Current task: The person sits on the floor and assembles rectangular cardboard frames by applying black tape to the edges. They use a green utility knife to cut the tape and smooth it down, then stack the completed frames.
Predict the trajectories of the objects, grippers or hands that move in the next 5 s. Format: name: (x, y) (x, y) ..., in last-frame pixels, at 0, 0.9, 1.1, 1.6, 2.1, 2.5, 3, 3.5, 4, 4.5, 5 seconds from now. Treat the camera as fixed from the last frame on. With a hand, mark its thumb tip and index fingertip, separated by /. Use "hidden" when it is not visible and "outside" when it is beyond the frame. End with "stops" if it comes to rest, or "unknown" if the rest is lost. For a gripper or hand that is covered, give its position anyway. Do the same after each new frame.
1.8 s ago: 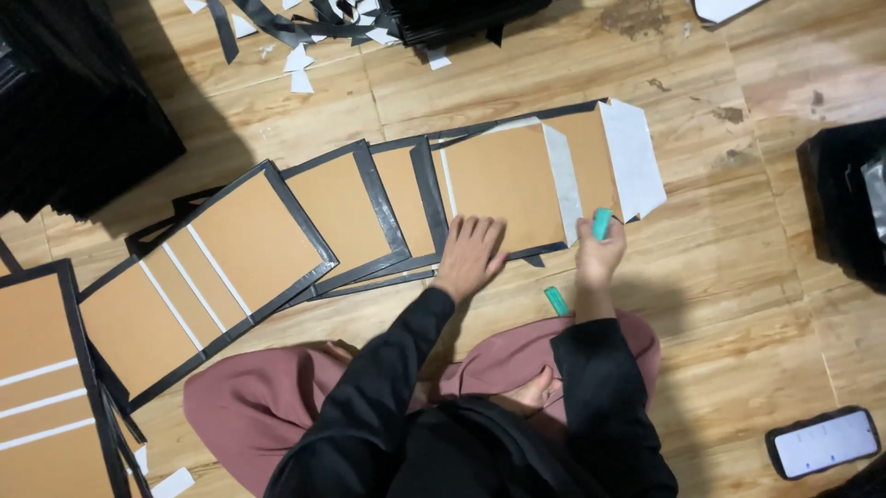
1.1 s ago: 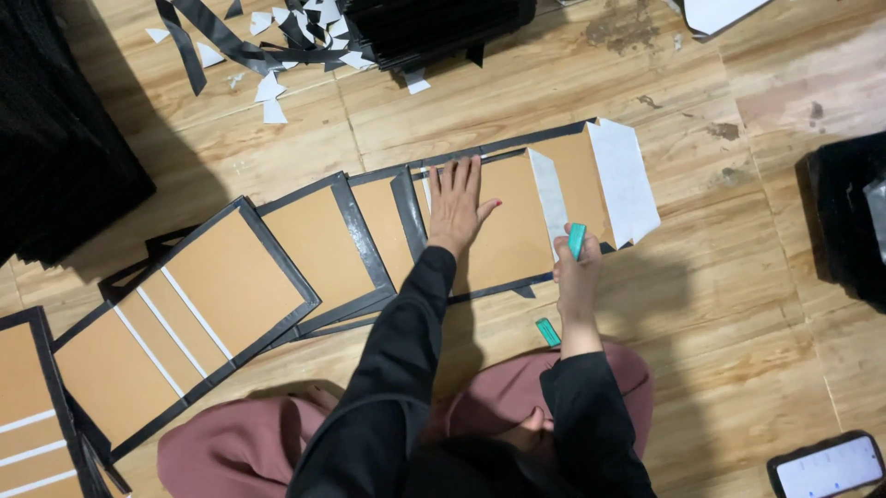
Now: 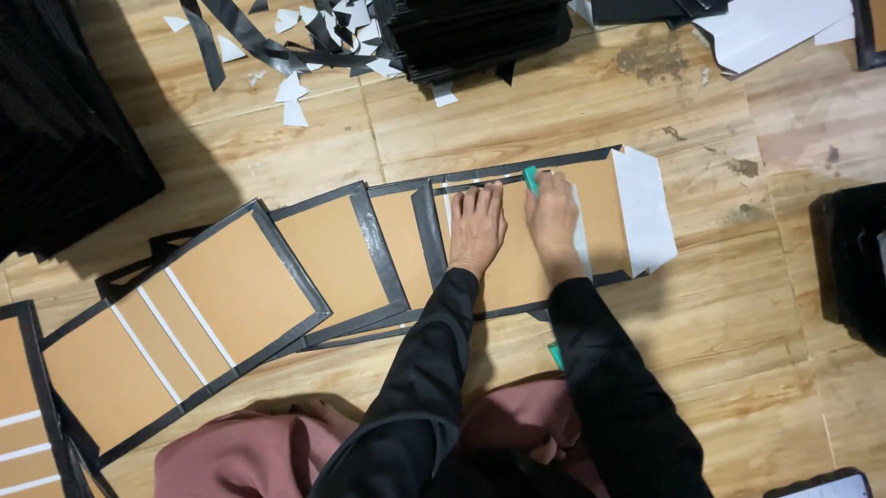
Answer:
green utility knife: (532, 180) (519, 175) (525, 188) (524, 170) (590, 333) (586, 312) (589, 299) (586, 263) (568, 280) (557, 302) (558, 304)
left hand: (502, 210)/(499, 185) (509, 209)/(508, 189) (509, 204)/(512, 174) (510, 205)/(510, 181) (507, 211)/(510, 191) (524, 226)/(531, 174) (536, 224)/(533, 182) (545, 222)/(530, 183) (560, 234)/(558, 192) (568, 242)/(550, 194) (553, 230)/(554, 198)
right hand: (533, 194)/(541, 180) (527, 179)/(523, 168) (532, 193)/(527, 183) (532, 176)/(530, 166) (603, 322)/(592, 317) (561, 304)/(572, 308) (561, 295)/(579, 296) (556, 273)/(570, 251) (552, 296)/(563, 253) (544, 320)/(554, 273) (546, 319)/(550, 276)

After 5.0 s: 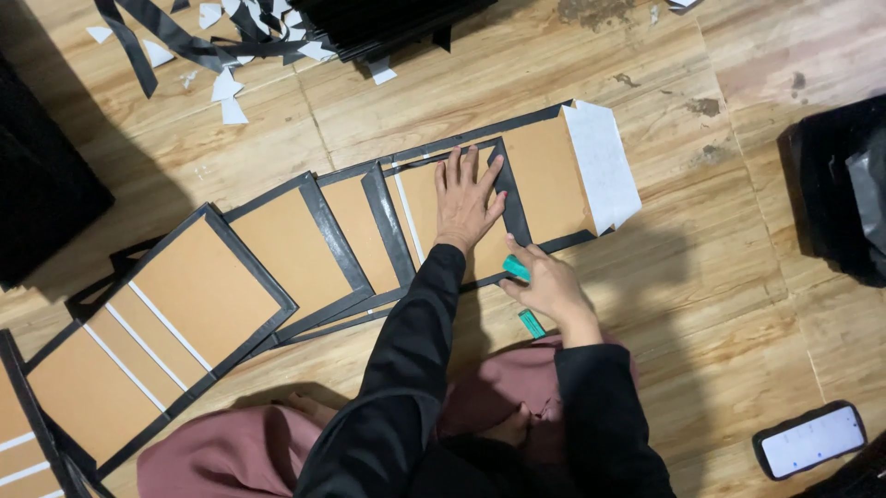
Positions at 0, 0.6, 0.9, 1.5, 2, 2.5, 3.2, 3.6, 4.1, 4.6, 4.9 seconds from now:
green utility knife: (516, 268) (517, 273) (547, 183) (530, 239) (533, 235) (503, 157) (510, 179) (532, 265) (565, 274) (554, 277) (630, 305)
black-edged cardboard panel: (443, 221) (448, 227) (448, 222) (450, 225) (450, 225) (451, 228) (452, 222) (450, 221) (442, 225) (433, 222) (455, 245)
left hand: (506, 194)/(502, 161) (511, 197)/(495, 151) (510, 196)/(494, 148) (504, 199)/(483, 153) (501, 201)/(483, 156) (501, 203)/(483, 158) (498, 205)/(482, 158) (498, 205)/(483, 159) (472, 300)/(459, 262) (464, 339)/(449, 301) (433, 319)/(443, 314)
right hand: (505, 285)/(507, 241) (511, 273)/(508, 237) (538, 187)/(546, 164) (534, 243)/(534, 228) (532, 252)/(541, 243) (500, 166)/(504, 151) (499, 189)/(512, 168) (534, 273)/(539, 262) (561, 265)/(559, 249) (528, 269)/(537, 261) (595, 307)/(609, 300)

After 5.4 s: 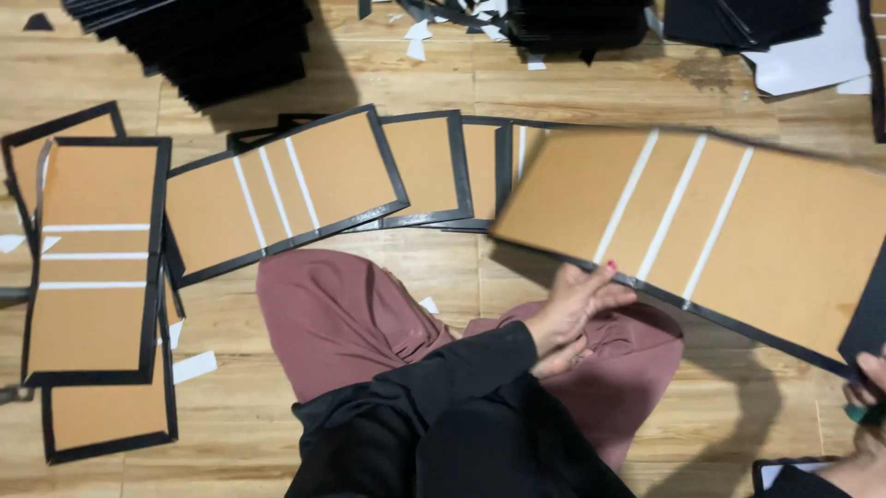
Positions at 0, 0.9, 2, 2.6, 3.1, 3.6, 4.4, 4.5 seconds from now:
green utility knife: (861, 412) (535, 212) (632, 237) (603, 238) (618, 244) (585, 146) (579, 250) (598, 241)
black-edged cardboard panel: (678, 221) (326, 199) stops
black-edged cardboard panel: (529, 145) (553, 172) (517, 177) (521, 175) (527, 168) (526, 168) (521, 176) (518, 170)
left hand: (608, 264)/(588, 278) (415, 209)/(377, 191) (504, 196)/(508, 168) (585, 213)/(608, 205) (565, 215)/(589, 191) (566, 213)/(584, 190) (559, 219)/(576, 192) (547, 226)/(559, 198)
right hand: (854, 353)/(873, 362) (518, 213)/(531, 200) (604, 236)/(619, 238) (578, 236)/(599, 235) (629, 232)/(619, 225) (582, 157)/(590, 145) (581, 250)/(586, 241) (598, 247)/(603, 237)

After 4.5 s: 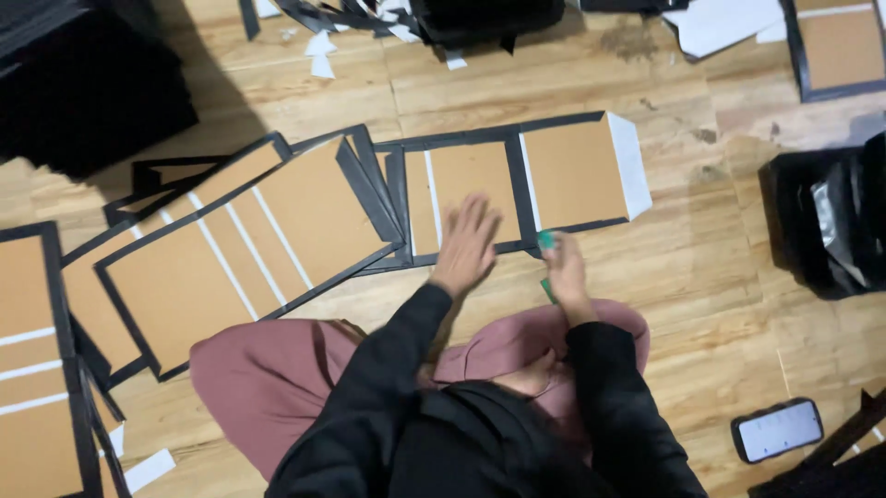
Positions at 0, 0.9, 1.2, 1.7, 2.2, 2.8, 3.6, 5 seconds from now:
green utility knife: (548, 242) (705, 276) (714, 279) (445, 240) (392, 163) (369, 149) (478, 234) (628, 232)
black-edged cardboard panel: (249, 256) (249, 256) (249, 256) (249, 256) (249, 256) (229, 226) (26, 447) (59, 395)
black-edged cardboard panel: (450, 196) (522, 223) (498, 191) (310, 249) (339, 266) (349, 265) (334, 262) (204, 264)
black-edged cardboard panel: (570, 174) (570, 174) (570, 174) (570, 174) (570, 174) (570, 174) (570, 174) (502, 188)
left hand: (492, 245)/(499, 213) (461, 270)/(463, 266) (429, 270)/(433, 265) (105, 363)/(61, 386) (136, 318)/(92, 331) (144, 308)/(120, 319) outside (465, 257)/(466, 220)
right hand: (549, 248)/(553, 236) (657, 275)/(687, 292) (669, 267)/(705, 287) (435, 252)/(440, 233) (378, 175)/(388, 167) (363, 176)/(371, 147) (460, 239)/(469, 226) (600, 233)/(617, 230)

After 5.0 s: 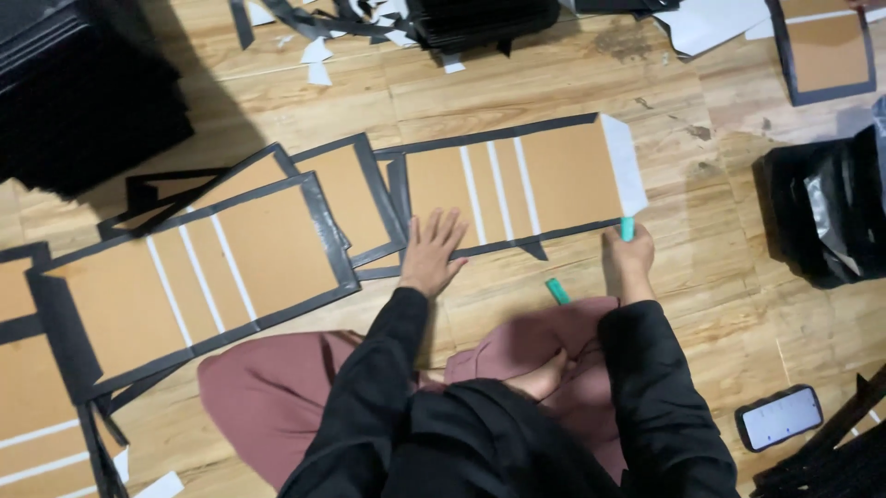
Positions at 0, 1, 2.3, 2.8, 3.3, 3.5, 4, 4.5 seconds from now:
green utility knife: (627, 230) (601, 212) (542, 154) (556, 232) (557, 236) (543, 202) (532, 183) (573, 255)
black-edged cardboard panel: (500, 190) (442, 212) (428, 221) (430, 221) (431, 209) (430, 213) (433, 216) (432, 208)
left hand: (468, 261)/(468, 224) (557, 199)/(583, 184) (538, 225)/(537, 208) (531, 221)/(532, 209) (495, 242)/(502, 210) (491, 248)/(497, 212) (489, 247)/(496, 210) (448, 257)/(444, 217)
right hand: (600, 231)/(616, 228) (583, 207)/(598, 211) (543, 161)/(547, 148) (562, 239)/(563, 223) (560, 247)/(560, 233) (545, 209)/(545, 195) (537, 192)/(536, 177) (578, 271)/(583, 248)

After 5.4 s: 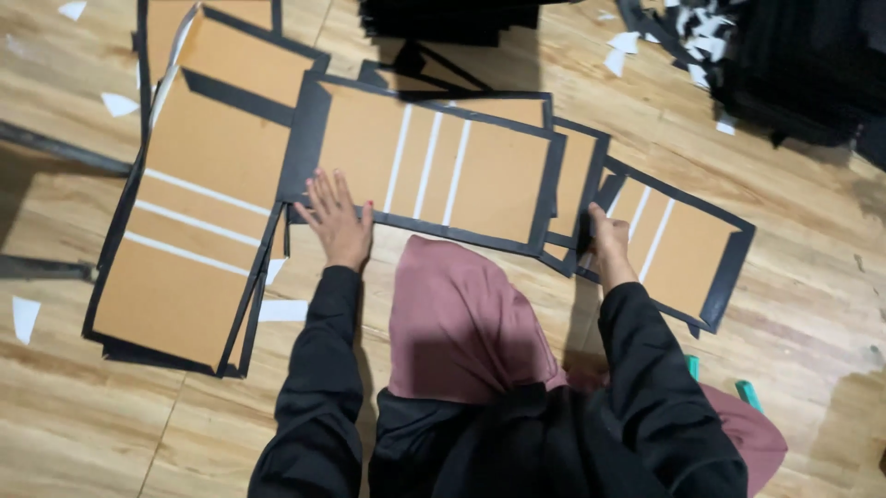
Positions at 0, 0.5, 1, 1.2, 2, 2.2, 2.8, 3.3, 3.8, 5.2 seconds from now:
black-edged cardboard panel: (428, 166) (473, 175) (485, 179) (558, 205) (635, 236) (630, 230) (643, 242) (639, 249) (635, 253) (653, 267)
black-edged cardboard panel: (478, 108) (478, 108) (506, 107) (575, 131) hidden hidden hidden hidden hidden hidden
left hand: (371, 206)/(338, 174) (421, 213)/(386, 180) (395, 210)/(368, 181) (389, 200)/(354, 181) (550, 173)/(518, 168) (554, 166)/(520, 161) (551, 205)/(530, 180) (535, 200)/(499, 138) (566, 207)/(554, 159) (625, 257)/(688, 231)
right hand: (587, 207)/(604, 222) (581, 205)/(613, 220) (587, 219)/(622, 209) (664, 245)/(707, 240) (749, 273)/(747, 292) (735, 275)/(739, 287) (764, 311)/(786, 313) (774, 313)/(820, 298) (832, 307)/(812, 290) unknown

